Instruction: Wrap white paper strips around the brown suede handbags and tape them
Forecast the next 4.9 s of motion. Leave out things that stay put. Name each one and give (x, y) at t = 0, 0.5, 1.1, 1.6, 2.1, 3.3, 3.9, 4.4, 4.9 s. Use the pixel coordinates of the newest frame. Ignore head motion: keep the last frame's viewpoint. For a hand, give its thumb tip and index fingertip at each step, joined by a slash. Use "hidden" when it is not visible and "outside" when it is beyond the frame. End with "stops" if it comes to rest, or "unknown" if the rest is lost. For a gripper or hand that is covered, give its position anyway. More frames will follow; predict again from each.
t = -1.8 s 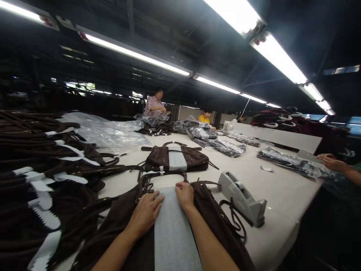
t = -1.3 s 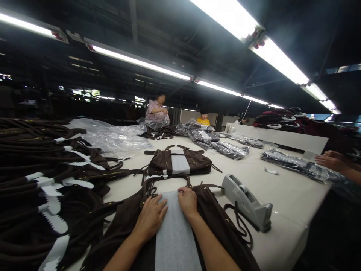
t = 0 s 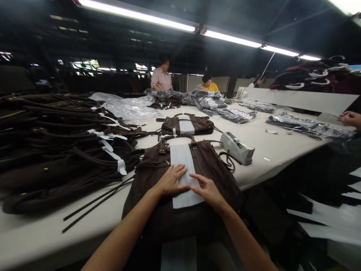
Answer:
white paper strip: (184, 181) (185, 180) (186, 178) (187, 177) (186, 177) (185, 175) (185, 172) (186, 172) (185, 186)
left hand: (190, 188)/(188, 169) (191, 191)/(193, 176) (193, 206)/(196, 183) (194, 204)/(196, 182) (192, 203)/(196, 188) (185, 208)/(193, 189) (187, 208)/(190, 185) (189, 193)/(190, 184) (176, 179)/(182, 192)
right hand: (190, 183)/(189, 170) (204, 267)/(197, 246) (210, 267)/(204, 267) outside (209, 224)/(202, 233) (197, 244)/(193, 238) unknown

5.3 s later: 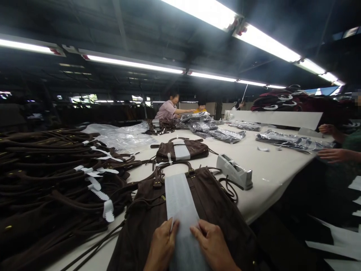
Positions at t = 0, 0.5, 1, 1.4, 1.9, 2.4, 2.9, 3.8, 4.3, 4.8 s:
white paper strip: (183, 218) (180, 208) (184, 210) (186, 220) (186, 223) (183, 222) (183, 215) (184, 216) stops
left hand: (178, 221)/(180, 232) (177, 221)/(180, 224) unknown
right hand: (193, 223)/(199, 237) (190, 213)/(190, 205) (198, 226)/(197, 228) (199, 227)/(201, 233) (202, 222)/(199, 222) (188, 232)/(181, 219) (189, 227)/(182, 218) (187, 193)/(188, 183) (188, 193)/(192, 180) (188, 201)/(188, 180)

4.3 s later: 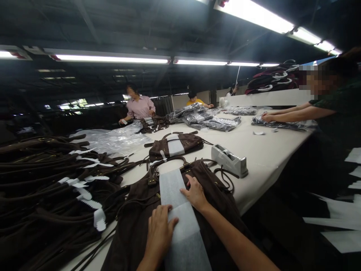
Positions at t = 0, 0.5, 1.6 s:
left hand: (172, 217)/(172, 209) (174, 213)/(171, 214) (177, 205)/(173, 208)
right hand: (182, 190)/(185, 176) (182, 198)/(182, 177) (183, 195)/(183, 177)

